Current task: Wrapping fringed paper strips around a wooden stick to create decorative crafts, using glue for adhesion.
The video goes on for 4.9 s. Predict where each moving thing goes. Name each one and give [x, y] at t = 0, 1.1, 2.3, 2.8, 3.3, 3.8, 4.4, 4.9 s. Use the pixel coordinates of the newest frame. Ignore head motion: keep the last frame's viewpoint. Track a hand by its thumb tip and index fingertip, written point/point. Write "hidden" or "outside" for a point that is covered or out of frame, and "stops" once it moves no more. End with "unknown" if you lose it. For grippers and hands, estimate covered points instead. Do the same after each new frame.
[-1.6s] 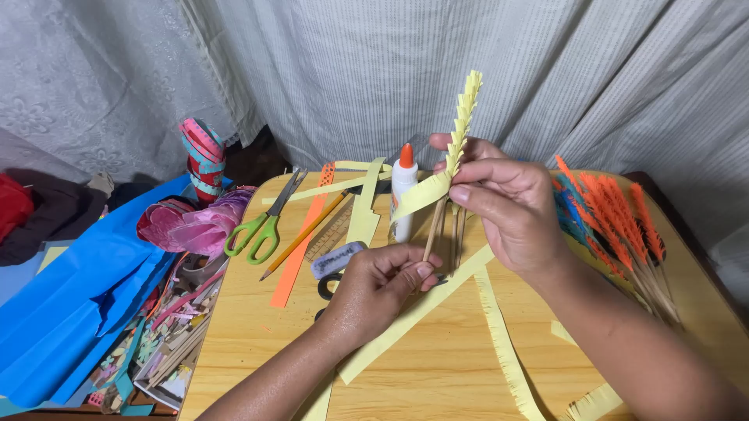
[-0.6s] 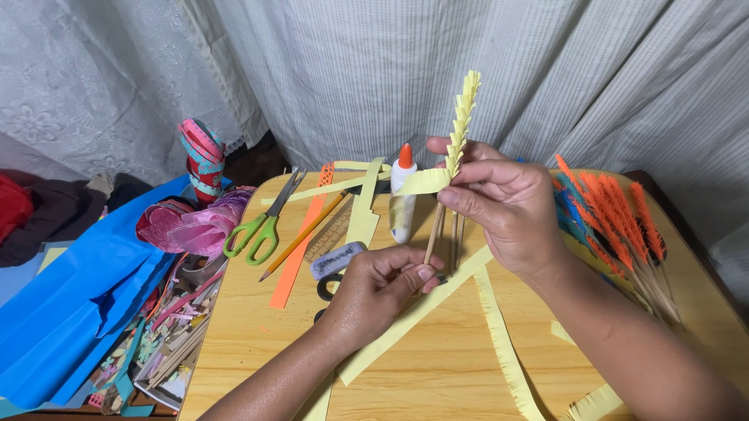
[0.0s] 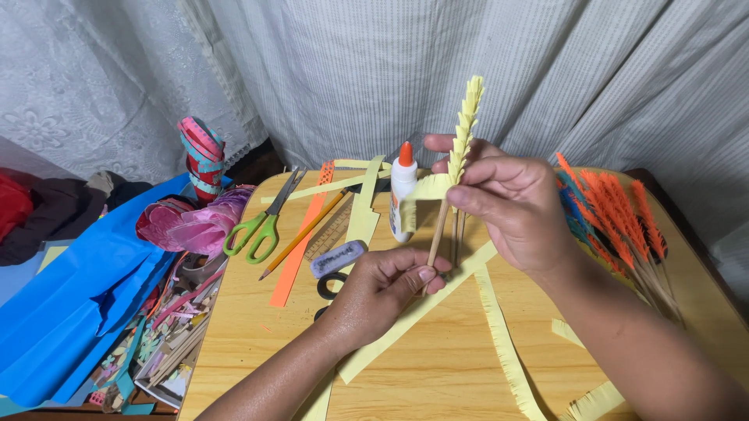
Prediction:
wooden stick wrapped with yellow fringed paper: [454, 171] [460, 172] [411, 218] [407, 219] stops
left hand: [432, 269]/[448, 266] [438, 273]/[452, 267] [407, 241]/[394, 228] [408, 240]/[396, 230] [404, 240]/[392, 228] [403, 242]/[389, 227] [398, 230]/[395, 227] [365, 208]/[387, 224]
right hand: [452, 197]/[454, 190] [459, 190]/[454, 190] [413, 233]/[418, 231] [411, 233]/[414, 234] [404, 231]/[402, 234] stops

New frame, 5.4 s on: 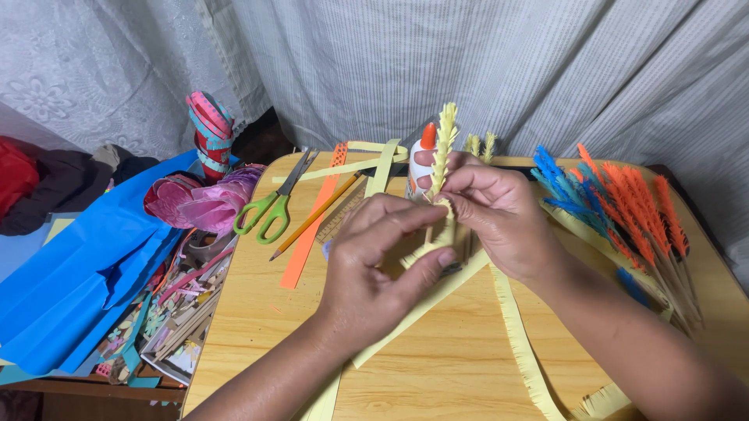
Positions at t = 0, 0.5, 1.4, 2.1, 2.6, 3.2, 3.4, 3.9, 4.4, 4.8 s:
wooden stick wrapped with yellow fringed paper: [438, 182] [451, 188] [428, 197] [416, 209] [440, 177] [476, 150] stops
left hand: [452, 249]/[445, 210] [418, 227]/[423, 188] [406, 219]/[420, 208] [417, 225]/[394, 177] [389, 207]/[368, 182] [455, 260]/[469, 261] [453, 256]/[464, 257] [453, 258]/[460, 260] [454, 258]/[457, 263] [451, 255]/[453, 261]
right hand: [441, 195]/[439, 201] [450, 202]/[435, 200] [432, 213]/[430, 207] [420, 220]/[420, 214] [440, 194]/[436, 195] [480, 162]/[473, 165] [480, 163]/[471, 160] [481, 161]/[468, 155] [475, 172]/[476, 160] [467, 181]/[474, 169]

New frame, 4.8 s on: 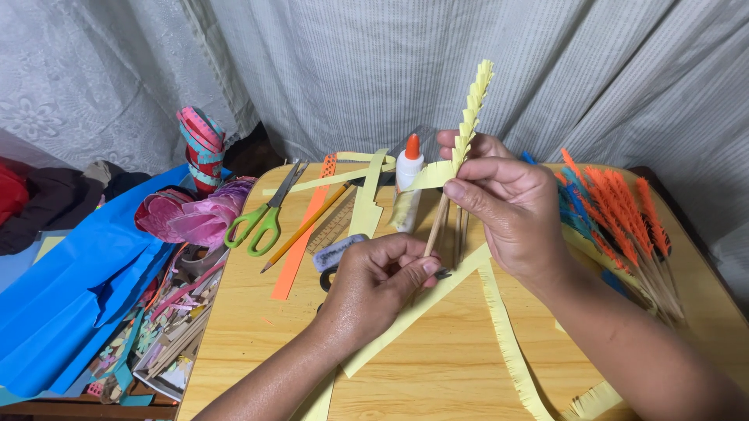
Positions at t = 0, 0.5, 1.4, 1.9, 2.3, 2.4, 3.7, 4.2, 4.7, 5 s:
wooden stick wrapped with yellow fringed paper: [458, 160] [456, 161] [453, 164] [454, 164] [450, 165] [449, 166] [464, 160] [465, 157] [471, 154] [472, 154]
left hand: [437, 263]/[440, 268] [437, 263]/[439, 269] [441, 268]/[436, 277] [439, 265]/[426, 278] [442, 266]/[421, 279] [442, 265]/[414, 281] [434, 256]/[444, 260] [438, 260]/[436, 269] [438, 265]/[451, 264] [437, 264]/[447, 261]
right hand: [449, 191]/[455, 178] [445, 191]/[449, 180] [443, 198]/[447, 187] [447, 195]/[448, 184] [443, 195]/[445, 182] [443, 195]/[446, 181] [455, 189]/[451, 186] [455, 188]/[457, 183] [466, 179]/[458, 179] [463, 180]/[457, 179]

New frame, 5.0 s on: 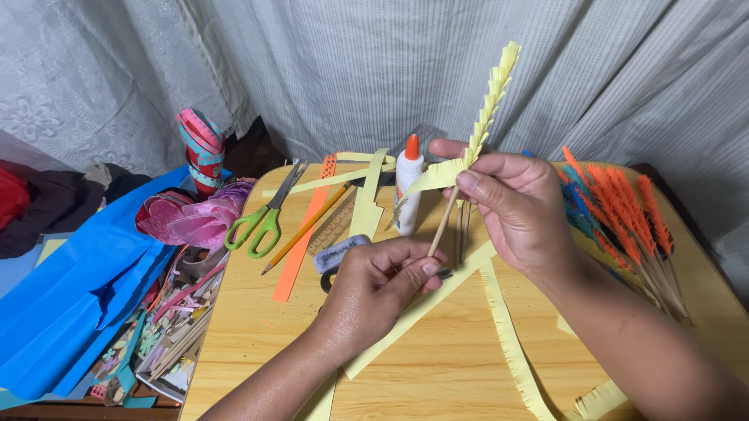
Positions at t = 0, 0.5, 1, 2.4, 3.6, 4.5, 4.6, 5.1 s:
left hand: [437, 264]/[448, 261] [440, 266]/[442, 265] [442, 269]/[451, 262] [438, 260]/[432, 268] [438, 260]/[440, 274] [441, 266]/[450, 262] [440, 263]/[457, 261] [435, 255]/[440, 262]
right hand: [462, 180]/[456, 178] [458, 184]/[456, 186] [466, 179]/[455, 179] [453, 186]/[455, 183] [452, 191]/[430, 169] [459, 184]/[459, 184] [463, 179]/[460, 183] [455, 192]/[462, 190]

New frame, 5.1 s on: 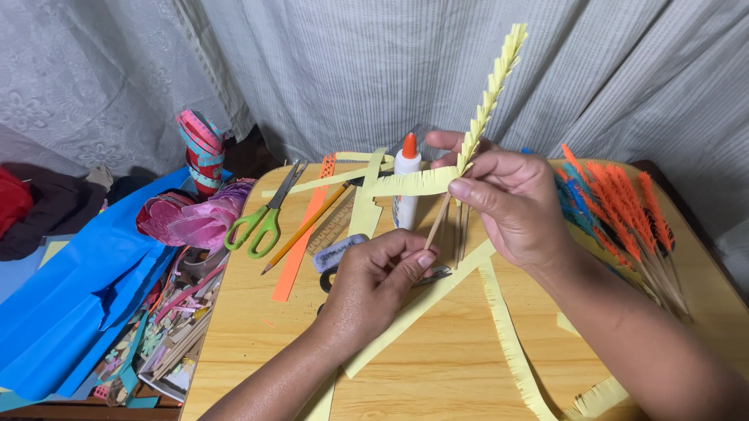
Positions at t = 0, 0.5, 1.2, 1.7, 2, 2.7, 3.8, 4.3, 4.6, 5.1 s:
wooden stick wrapped with yellow fringed paper: [469, 145] [467, 146] [462, 146] [463, 146] [459, 146] [465, 143] [457, 141] [454, 141] stops
left hand: [432, 254]/[437, 260] [437, 261]/[429, 267] [434, 261]/[448, 260] [436, 262]/[447, 259] [435, 263]/[439, 263] [440, 269]/[452, 268] [442, 271]/[445, 267] [437, 264]/[453, 268] [438, 268]/[445, 266] [445, 267]/[442, 265]
right hand: [451, 190]/[458, 188] [451, 191]/[449, 191] [448, 201]/[455, 199] [447, 204]/[451, 196] [442, 205]/[447, 197] [454, 192]/[451, 193] [448, 191]/[441, 199] [452, 192]/[450, 183] [442, 199]/[442, 197] [424, 197]/[431, 194]

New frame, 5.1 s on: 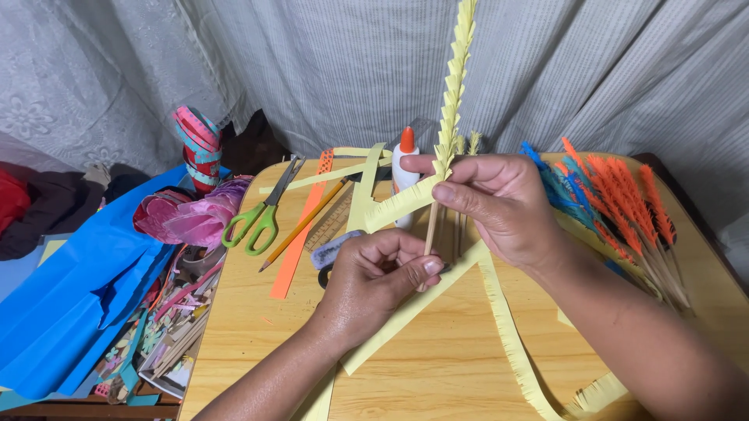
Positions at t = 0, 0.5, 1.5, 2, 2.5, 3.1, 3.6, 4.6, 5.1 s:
left hand: [443, 263]/[440, 260] [441, 259]/[445, 254] [433, 255]/[444, 252] [433, 252]/[441, 248] [432, 248]/[437, 246] [432, 250]/[440, 253] [427, 247]/[439, 244] stops
right hand: [421, 191]/[427, 188] [427, 195]/[430, 192] [422, 199]/[430, 188] [421, 198]/[431, 191] [421, 184]/[424, 189] [419, 177]/[418, 183] [425, 179]/[419, 184] [436, 180]/[430, 183] [430, 188]/[429, 188]

